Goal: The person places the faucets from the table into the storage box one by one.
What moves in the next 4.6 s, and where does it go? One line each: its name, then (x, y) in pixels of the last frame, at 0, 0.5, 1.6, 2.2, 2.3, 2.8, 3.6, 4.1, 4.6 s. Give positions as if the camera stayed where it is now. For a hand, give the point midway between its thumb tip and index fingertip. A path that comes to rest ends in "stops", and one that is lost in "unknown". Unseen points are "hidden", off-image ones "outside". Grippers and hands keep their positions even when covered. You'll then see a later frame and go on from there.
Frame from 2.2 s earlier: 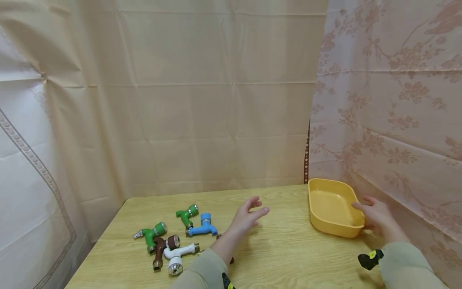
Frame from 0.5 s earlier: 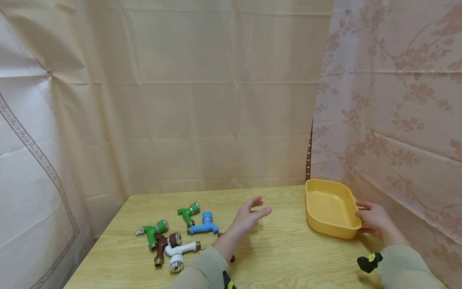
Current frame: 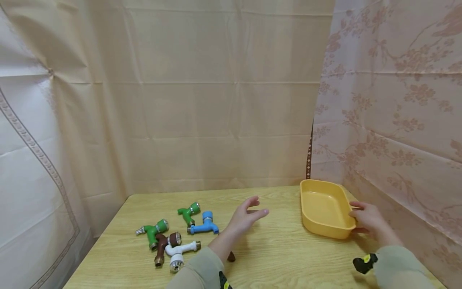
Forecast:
yellow plastic storage box: (326, 210) (319, 210) (301, 212) (293, 214) (292, 215) (287, 217) (277, 221) (272, 225) (269, 231)
left hand: (264, 202) (260, 203) (254, 204) (250, 206) (250, 207) (246, 210) (240, 213) (238, 217) (236, 222)
right hand: (351, 208) (343, 207) (325, 209) (316, 210) (315, 210) (309, 212) (300, 217) (294, 221) (291, 225)

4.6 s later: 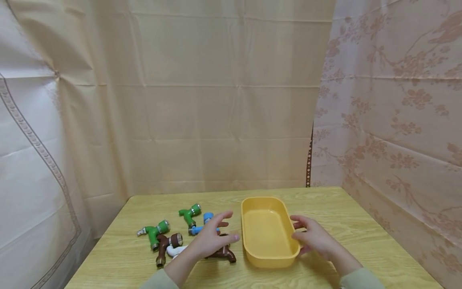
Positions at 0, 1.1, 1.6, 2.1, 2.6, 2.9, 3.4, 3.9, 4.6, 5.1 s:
left hand: (237, 222) (235, 220) (228, 212) (221, 205) (208, 199) (200, 195) (185, 195) (172, 198) (165, 208) (161, 215)

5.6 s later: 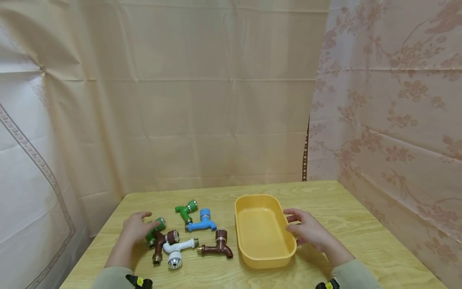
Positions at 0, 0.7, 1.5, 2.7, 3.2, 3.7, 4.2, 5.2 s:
green faucet with metal nozzle: (153, 231) (154, 230) (153, 227) (148, 221) (147, 215) (152, 212) (164, 210) (185, 192)
left hand: (156, 217) (156, 219) (159, 224) (155, 217) (154, 209) (160, 203) (170, 203) (194, 192)

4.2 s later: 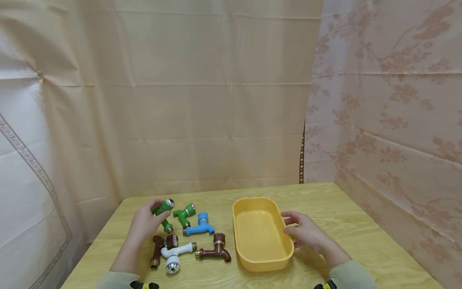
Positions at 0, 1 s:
green faucet with metal nozzle: (162, 211) (186, 198)
left hand: (168, 206) (191, 195)

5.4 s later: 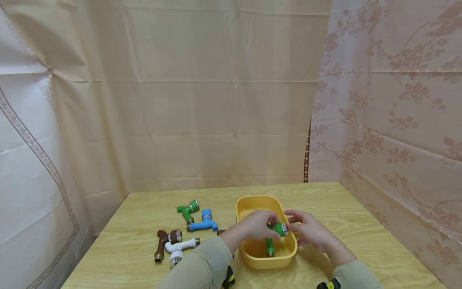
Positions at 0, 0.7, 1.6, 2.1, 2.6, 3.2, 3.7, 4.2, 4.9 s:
green faucet with metal nozzle: (271, 233) (268, 242) stops
left hand: (280, 233) (281, 231) (277, 220) (270, 215) (264, 210) (251, 205) (239, 200) (226, 198) (208, 198)

